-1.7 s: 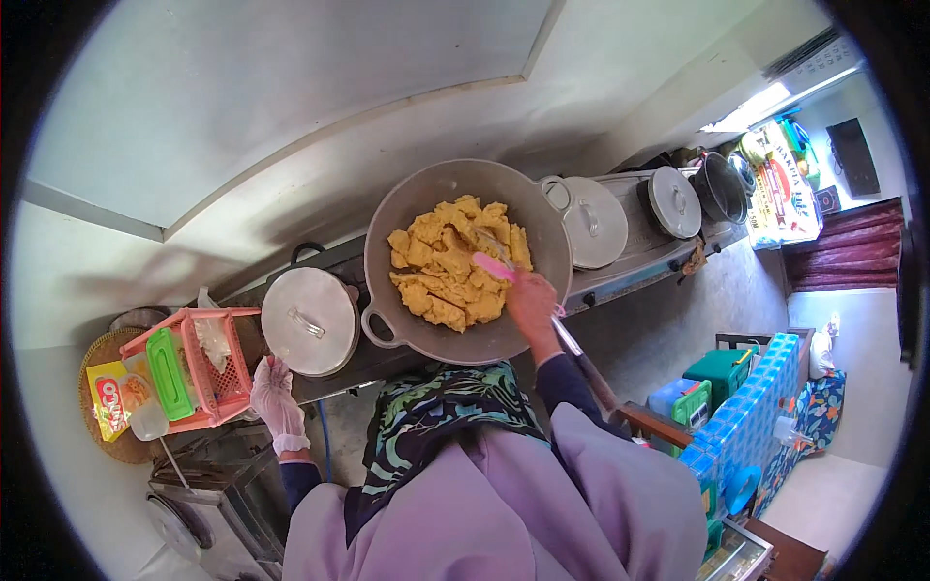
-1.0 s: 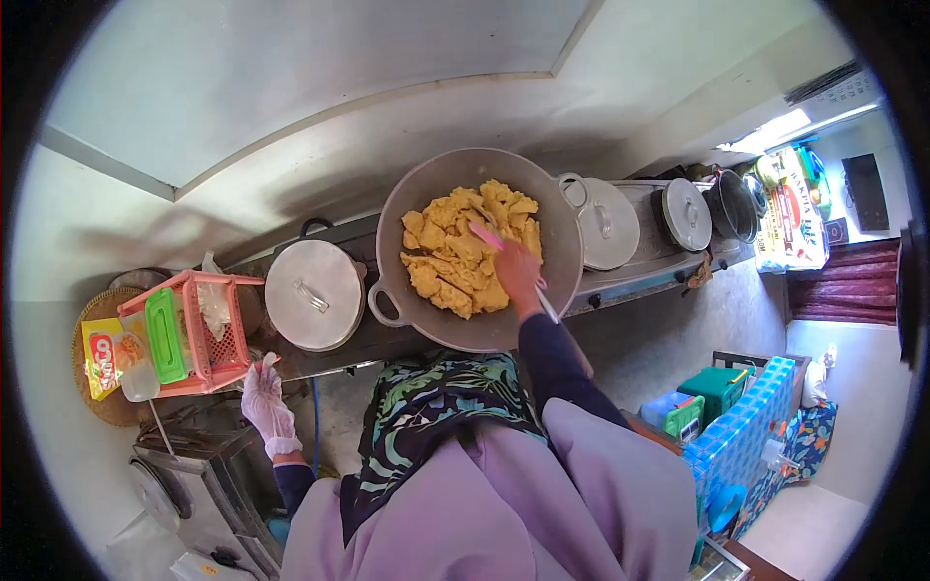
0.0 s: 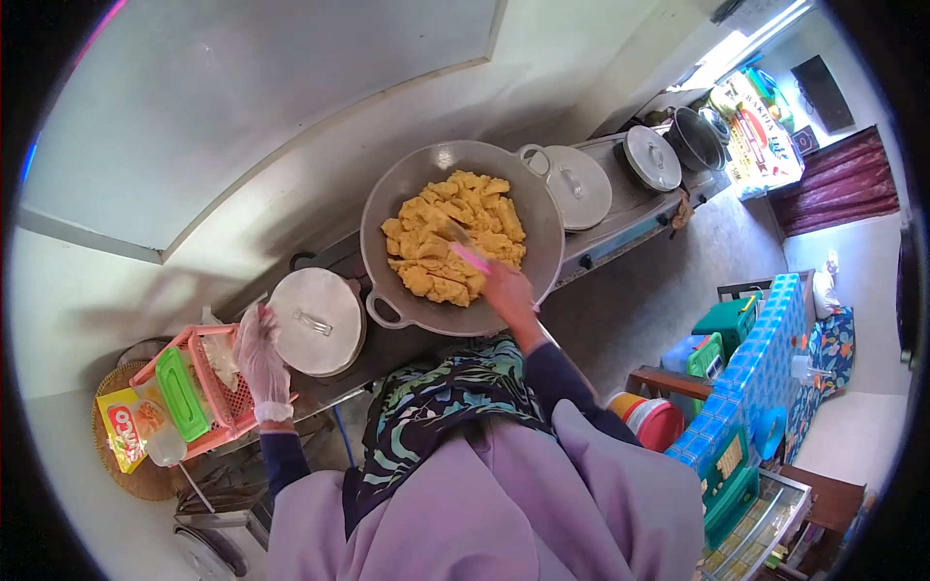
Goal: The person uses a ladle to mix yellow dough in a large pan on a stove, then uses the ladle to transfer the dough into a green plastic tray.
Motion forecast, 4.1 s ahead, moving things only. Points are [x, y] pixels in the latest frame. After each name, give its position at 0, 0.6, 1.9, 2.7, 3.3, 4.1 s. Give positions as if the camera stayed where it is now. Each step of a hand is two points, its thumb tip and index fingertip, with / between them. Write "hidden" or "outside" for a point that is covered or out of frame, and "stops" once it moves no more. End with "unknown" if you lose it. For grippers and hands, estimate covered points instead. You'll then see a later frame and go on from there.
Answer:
long metal ladle with wooden handle: [520, 301] [503, 306] [553, 279] [572, 279] [597, 233] [572, 223]
pink spatula: [487, 269] [457, 274] [501, 258] [525, 266] [540, 230] [548, 217]
left hand: [250, 317]/[259, 310] [238, 340]/[245, 328] [251, 332]/[258, 322] [250, 367]/[257, 358] [278, 430]/[281, 418] [344, 441]/[344, 428]
right hand: [486, 277]/[489, 271] [465, 278]/[465, 276] [507, 264]/[509, 264] [527, 263]/[529, 261] [542, 226]/[544, 225] [550, 218]/[550, 214]

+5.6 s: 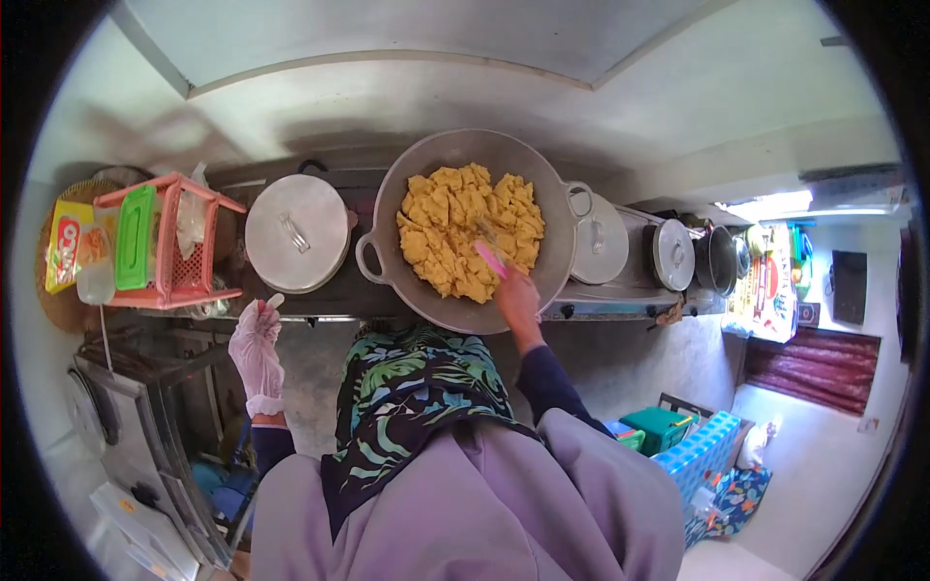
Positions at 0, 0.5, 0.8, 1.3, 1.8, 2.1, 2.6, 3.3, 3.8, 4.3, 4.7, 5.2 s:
long metal ladle with wooden handle: [526, 305] [488, 301] [469, 275] [462, 283] [472, 328] [483, 288] [424, 269] [428, 283] [431, 286] [437, 291] [445, 287] [443, 273]
pink spatula: [503, 273] [483, 275] [477, 250] [461, 257] [465, 301] [519, 259] [495, 293] [488, 251] [491, 236] [471, 266] [472, 257] [501, 238]
left hand: [251, 306]/[258, 300] [211, 284]/[222, 280] [233, 232]/[245, 230] [233, 221]/[245, 220] [353, 229]/[363, 239] [472, 288]/[479, 299] [405, 286]/[401, 291] [411, 305]/[411, 297] [413, 312]/[412, 297] [420, 318]/[417, 304] [428, 322]/[425, 301] [419, 316]/[416, 290]
right hand: [504, 275]/[508, 264] [477, 276]/[485, 270] [461, 259]/[464, 256] [454, 260]/[456, 263] [461, 300]/[461, 304] [509, 250]/[495, 246] [490, 292]/[497, 282] [486, 258]/[485, 260] [488, 245]/[488, 245] [478, 265]/[479, 266] [477, 270]/[479, 267] [490, 247]/[492, 242]

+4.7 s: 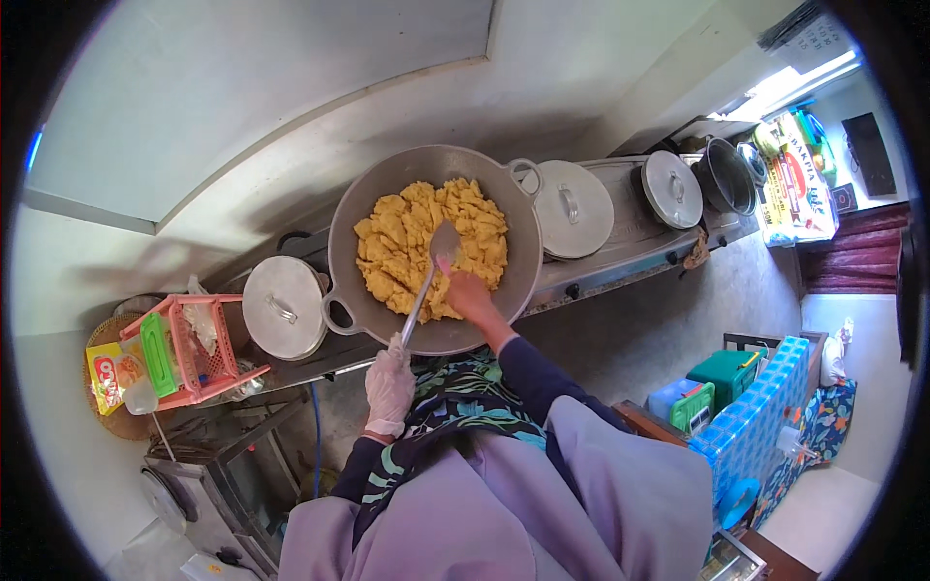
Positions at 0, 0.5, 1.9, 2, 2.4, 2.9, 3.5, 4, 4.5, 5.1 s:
long metal ladle with wooden handle: [413, 317] [406, 305] [385, 308] [379, 304] [386, 314] [382, 322] [388, 331] [383, 323] [388, 331] [386, 335]
pink spatula: [448, 273] [467, 245] [476, 225] [494, 237] [432, 271] [471, 253] [445, 272] [456, 240] [461, 237] [466, 255]
left hand: [406, 355]/[398, 335] [396, 352]/[386, 328] [374, 334]/[374, 322] [371, 328]/[378, 334] [370, 322]/[380, 349] [365, 337]/[371, 365] [371, 346]/[374, 369] [365, 337]/[369, 360] [369, 357]/[369, 372] [363, 360]/[363, 379]
right hand: [456, 284]/[459, 280] [459, 258]/[460, 252] [481, 242]/[482, 237] [494, 255]/[496, 249] [447, 290]/[442, 270] [470, 282]/[467, 261] [460, 285]/[446, 267] [464, 258]/[457, 236] [471, 256]/[458, 239] [466, 267]/[458, 251]

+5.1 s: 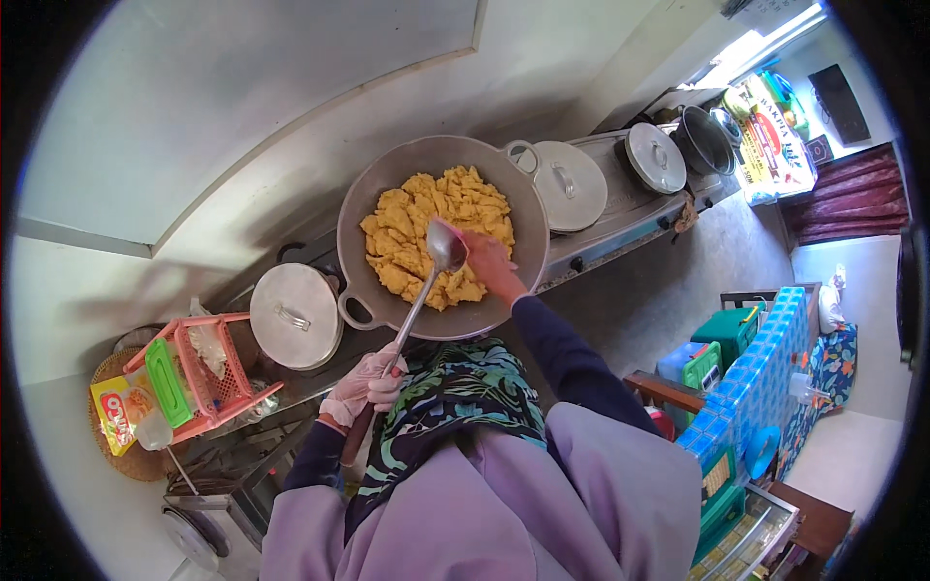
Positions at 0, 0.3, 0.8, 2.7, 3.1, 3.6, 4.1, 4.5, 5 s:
long metal ladle with wooden handle: [408, 325] [397, 324] [385, 323] [379, 317] [432, 315] [634, 421] [665, 497] [647, 553] [667, 573]
pink spatula: [468, 241] [464, 239] [457, 253] [471, 256] [495, 275] [652, 523] [659, 536] stops
left hand: [389, 354]/[393, 373] [379, 351]/[386, 371] [369, 344]/[375, 367] [354, 335]/[353, 347] [393, 340]/[385, 351] [600, 444]/[591, 445] [628, 506]/[629, 500] [680, 443]/[695, 429] [755, 420]/[759, 414]
right hand: [470, 252]/[460, 238] [471, 255]/[463, 240] [464, 276]/[462, 257] [461, 258]/[467, 252] [490, 276]/[492, 269] [640, 524]/[654, 527] [655, 509]/[657, 504] [662, 544]/[657, 546] [679, 561]/[675, 563]

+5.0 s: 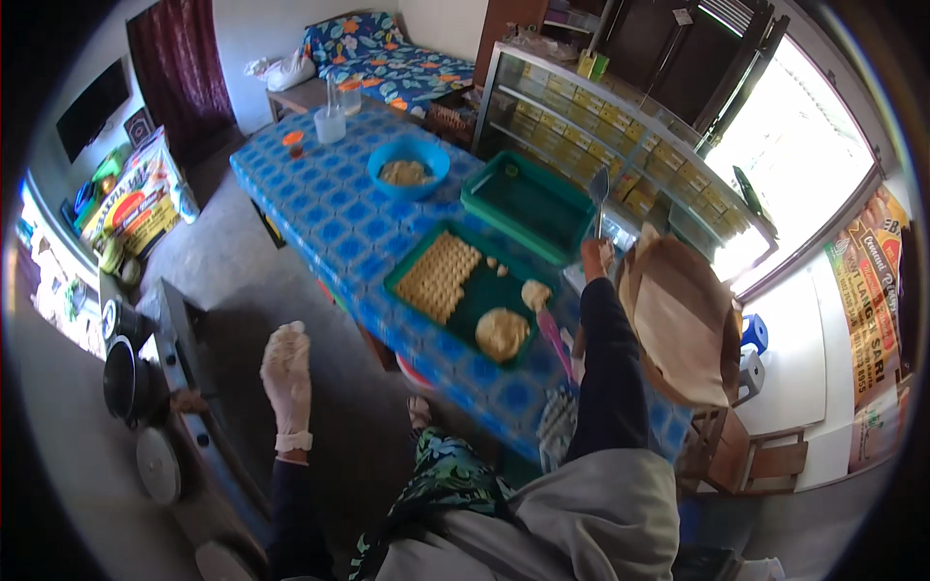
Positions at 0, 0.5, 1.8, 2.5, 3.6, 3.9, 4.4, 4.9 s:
long metal ladle with wooden handle: [597, 254] [559, 240] [572, 193] [406, 206] [535, 367] outside outside hidden
dark green plastic tray: [529, 205] [529, 205] [499, 177] [382, 228] [456, 249] [469, 498] outside outside
left hand: [294, 346]/[287, 333] [440, 194]/[428, 199] [431, 171]/[428, 171] [311, 239]/[306, 234] [354, 207]/[365, 208] [418, 394]/[445, 385] [481, 565]/[487, 558] outside
right hand: [577, 244]/[580, 247] [564, 248]/[565, 251] [564, 202]/[572, 210] [397, 194]/[399, 197] [509, 354]/[525, 355] outside outside outside

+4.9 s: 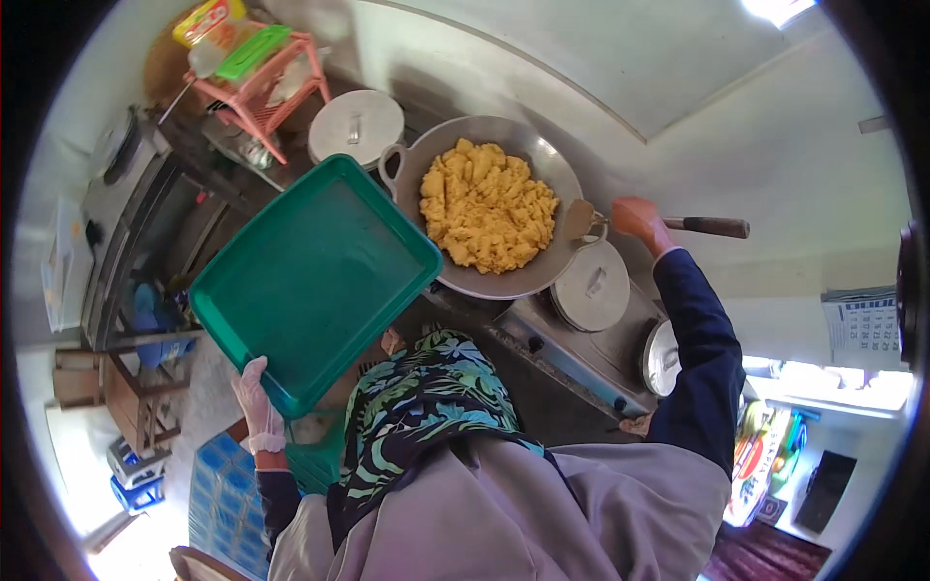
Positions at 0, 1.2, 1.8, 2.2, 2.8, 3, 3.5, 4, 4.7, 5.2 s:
long metal ladle with wooden handle: [651, 222] [539, 267] [537, 253] [600, 254] [532, 274] [530, 277] [561, 268] [553, 254] [487, 230] [490, 253]
dark green plastic tray: [315, 283] [346, 217] [431, 198] [404, 231] [318, 263] [326, 259] [370, 242] [430, 242] [420, 212] [413, 188]
yellow dough: [487, 205] [488, 204] [479, 181] [433, 229] [342, 257] [353, 258] [399, 241] [456, 220] [432, 181] [415, 161]
left hand: [262, 361]/[263, 354] [277, 270]/[279, 262] [358, 237]/[366, 232] [338, 282]/[339, 281] [266, 345]/[263, 342] [268, 335]/[263, 333] [305, 304]/[300, 300] [358, 295]/[361, 284] [357, 283]/[359, 273] [354, 269]/[353, 264]
right hand: [619, 218]/[621, 218] [535, 258]/[531, 266] [534, 254]/[543, 235] [596, 253]/[597, 262] [521, 274]/[525, 277] [518, 261]/[516, 273] [557, 267]/[556, 268] [547, 258]/[549, 248] [486, 244]/[487, 231] [499, 267]/[498, 255]

